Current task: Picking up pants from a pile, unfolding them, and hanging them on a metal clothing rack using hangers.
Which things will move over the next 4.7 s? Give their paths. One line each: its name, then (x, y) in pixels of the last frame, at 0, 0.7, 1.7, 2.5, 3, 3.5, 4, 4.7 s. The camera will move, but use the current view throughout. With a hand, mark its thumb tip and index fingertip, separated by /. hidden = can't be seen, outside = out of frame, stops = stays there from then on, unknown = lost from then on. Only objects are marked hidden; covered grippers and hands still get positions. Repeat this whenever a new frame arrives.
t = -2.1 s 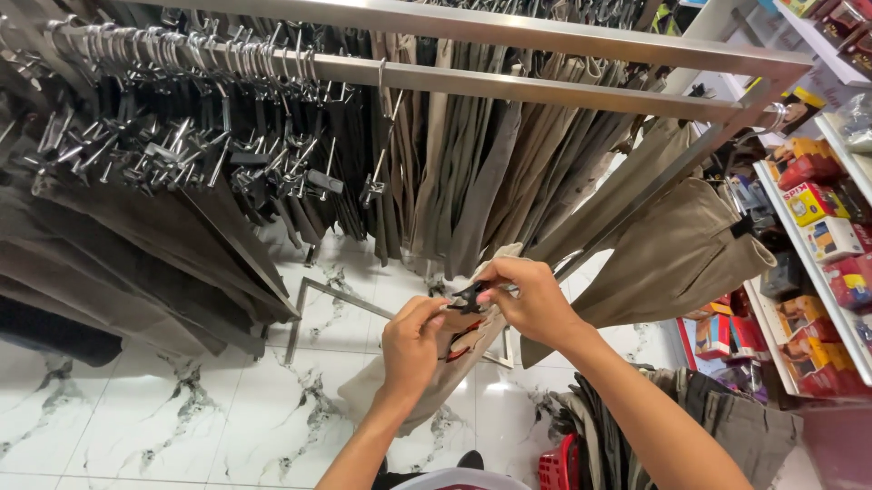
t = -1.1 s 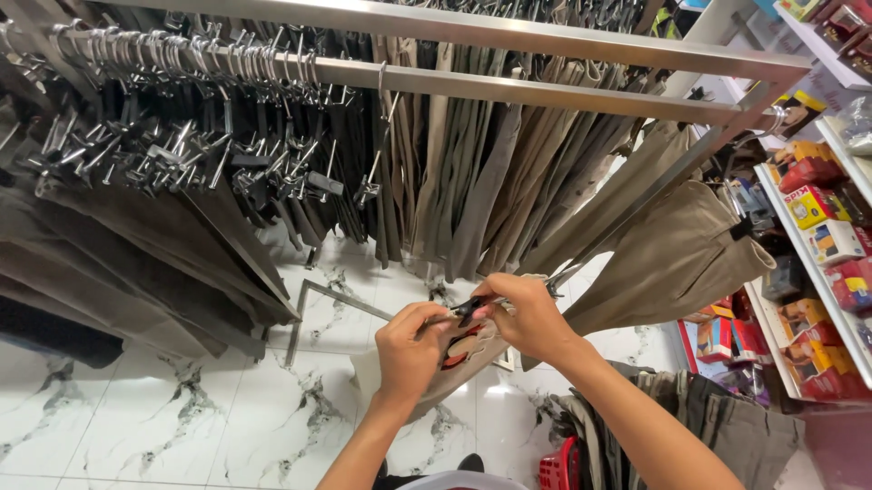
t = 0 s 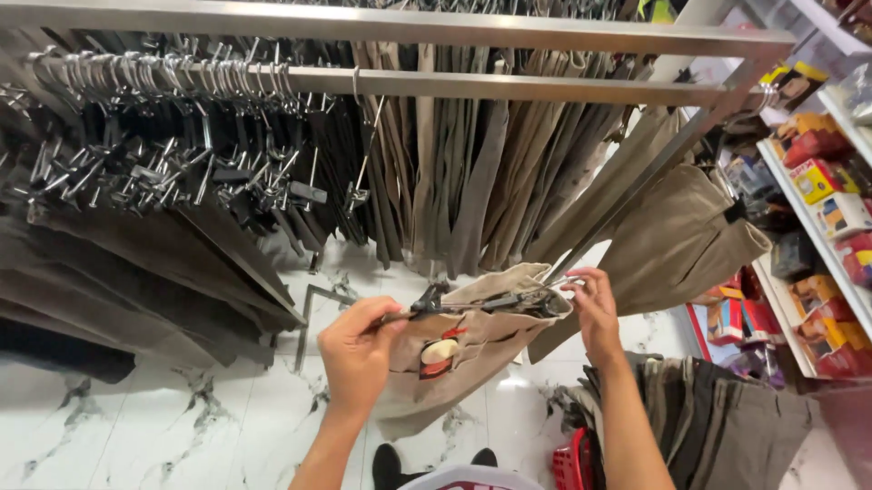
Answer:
beige pants: (463, 351) (442, 353) (454, 339) (477, 389) (483, 380) (481, 371) (487, 365) (490, 368)
black and metal clip hanger: (493, 302) (477, 331) (415, 297) (410, 351) (412, 320) stops
left hand: (403, 321)/(402, 314) (339, 314)/(325, 302) (338, 333)/(329, 324) (496, 338)/(509, 311) (491, 332)/(500, 328) (504, 331)/(499, 300) (488, 317)/(496, 304) (498, 314)/(489, 308)
right hand: (575, 297)/(579, 275) (528, 308)/(535, 282) (534, 287)/(533, 292) (518, 323)/(513, 316) (530, 326)/(521, 316) (521, 320)/(517, 305) (525, 322)/(515, 313) (521, 322)/(513, 315)

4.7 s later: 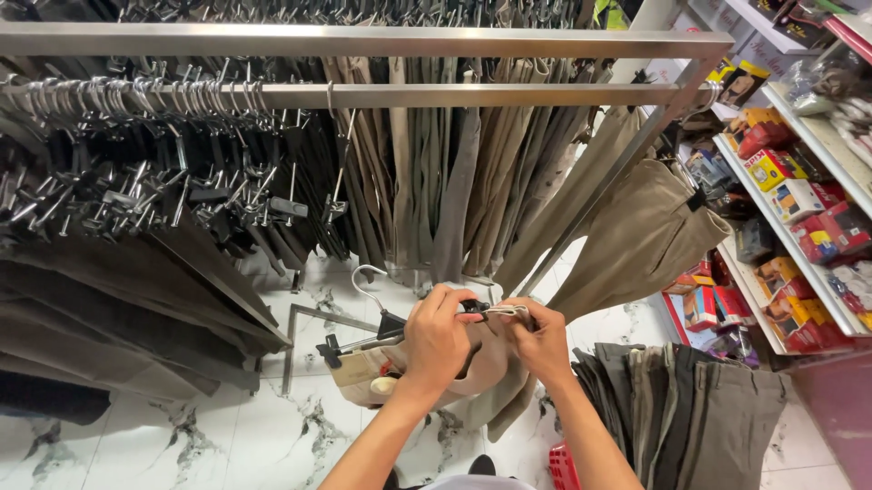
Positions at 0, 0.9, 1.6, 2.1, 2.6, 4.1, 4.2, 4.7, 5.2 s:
beige pants: (477, 365) (480, 360) (469, 349) (473, 348) (466, 349) (500, 352) (504, 345) (478, 314) (465, 355)
black and metal clip hanger: (391, 327) (395, 322) (454, 293) (455, 280) (482, 281) (510, 305) (516, 290) (527, 261) (502, 287)
left hand: (481, 310)/(472, 305) (482, 314)/(477, 299) (391, 315)/(374, 303) (377, 329)/(365, 297) (392, 304)/(386, 294) (369, 468)/(352, 454) (372, 469)/(358, 458) (382, 450)/(372, 433) (485, 457)/(455, 370)
right hand: (504, 318)/(496, 312) (503, 320)/(494, 312) (559, 288)/(563, 282) (559, 284)/(562, 277) (577, 291)/(585, 257) (517, 271)/(520, 277) (535, 254)/(532, 256) (549, 236)/(547, 232) (510, 238)/(505, 239)

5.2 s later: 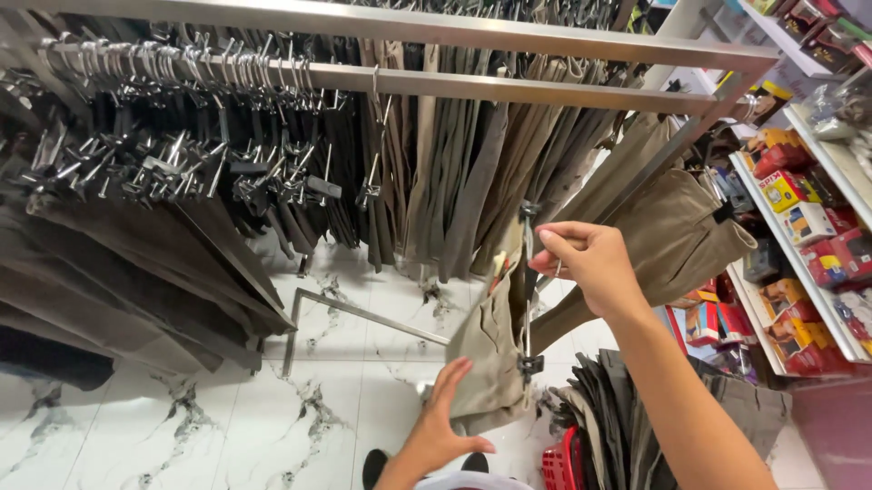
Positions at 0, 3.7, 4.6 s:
beige pants: (488, 347) (513, 340) (479, 321)
black and metal clip hanger: (529, 283) (554, 292) (535, 279)
left hand: (497, 449)/(470, 362) (362, 452)/(355, 443) (500, 361)/(489, 350)
right hand: (542, 235)/(535, 236) (562, 251)/(572, 258) (567, 257)/(576, 262)

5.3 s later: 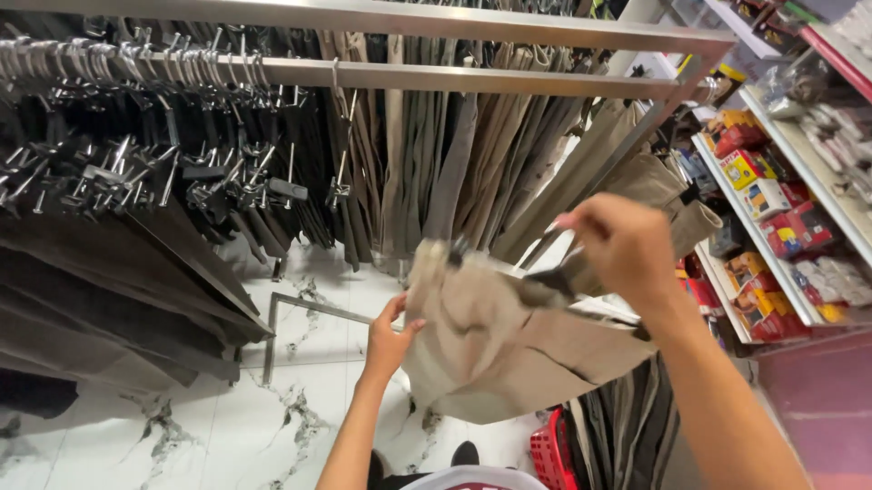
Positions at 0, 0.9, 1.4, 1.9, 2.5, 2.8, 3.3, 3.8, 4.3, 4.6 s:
beige pants: (511, 347) (521, 304) (516, 243) (520, 189) (527, 193) (518, 220) (522, 219) (516, 221) (504, 251) (500, 266)
black and metal clip hanger: (552, 282) (567, 249) (574, 183) (559, 139) (547, 146) stops
right hand: (561, 223)/(572, 229) (587, 200)/(592, 200) (604, 119)/(604, 116) (587, 65)/(588, 71) (581, 220)/(609, 198) (553, 272)/(547, 261) (565, 271)/(559, 262) (527, 288)/(534, 268) (529, 302)/(528, 295) (533, 321)/(530, 313)

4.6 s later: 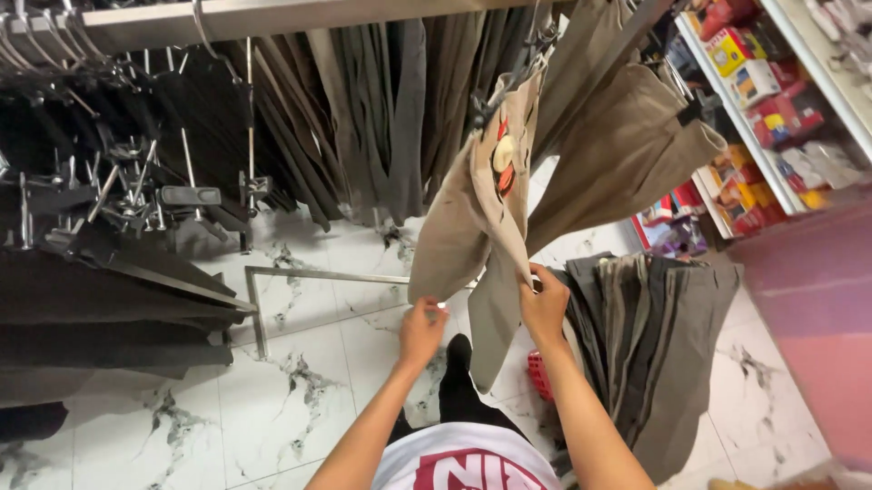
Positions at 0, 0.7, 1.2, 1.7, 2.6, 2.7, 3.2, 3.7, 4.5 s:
beige pants: (480, 225) (460, 203) (458, 203) (476, 210) (500, 206) (504, 209) (490, 220) (487, 206) (511, 203)
black and metal clip hanger: (518, 71) (494, 76) (483, 76) (492, 71) (509, 66) (514, 67) (501, 71) (500, 63) (510, 68)
left hand: (449, 311)/(439, 301) (454, 317)/(455, 297) (440, 315)/(442, 315) (440, 300)/(443, 309) (423, 283)/(423, 272) (428, 279)/(427, 274) (426, 299)/(410, 279) (409, 277)/(425, 269) (457, 308)/(404, 291)
right hand: (522, 275)/(518, 267) (523, 275)/(523, 258) (506, 242)/(505, 240) (525, 237)/(523, 246) (574, 239)/(581, 243) (573, 239)/(580, 245) (559, 272)/(559, 284) (582, 241)/(580, 255) (581, 259)/(566, 266)

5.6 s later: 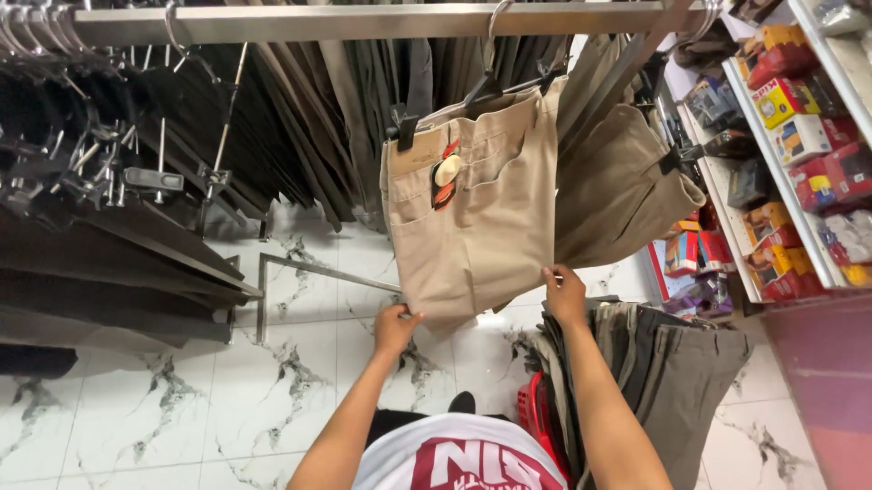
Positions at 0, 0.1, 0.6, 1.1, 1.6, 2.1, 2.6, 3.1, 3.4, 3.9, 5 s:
beige pants: (474, 211) (474, 210) (473, 172) (470, 162) (415, 155) (454, 166) (470, 162) (508, 164) (523, 162) (513, 155) (575, 178)
black and metal clip hanger: (484, 93) (482, 90) (487, 92) (516, 92) (472, 78) (525, 88) (521, 87) (586, 84) (609, 81) (602, 81) (602, 81)
left hand: (422, 313)/(413, 309) (421, 312)/(413, 307) (387, 153)/(394, 142) (388, 263)/(404, 246) (318, 370)/(328, 366) (307, 398)/(314, 398) (302, 388)/(305, 392) (303, 394)/(308, 397) (304, 403)/(310, 404) (302, 402)/(311, 407) (300, 424)/(306, 430)
right hand: (547, 267)/(548, 269) (546, 264)/(547, 264) (504, 208)/(519, 182) (516, 193)/(521, 198) (528, 134)/(587, 72) (533, 149)/(555, 147) (563, 34)/(585, 36) (637, 3)/(635, 4) (669, 4)/outside (635, 16)/(671, 21) (561, 251)/(568, 261)

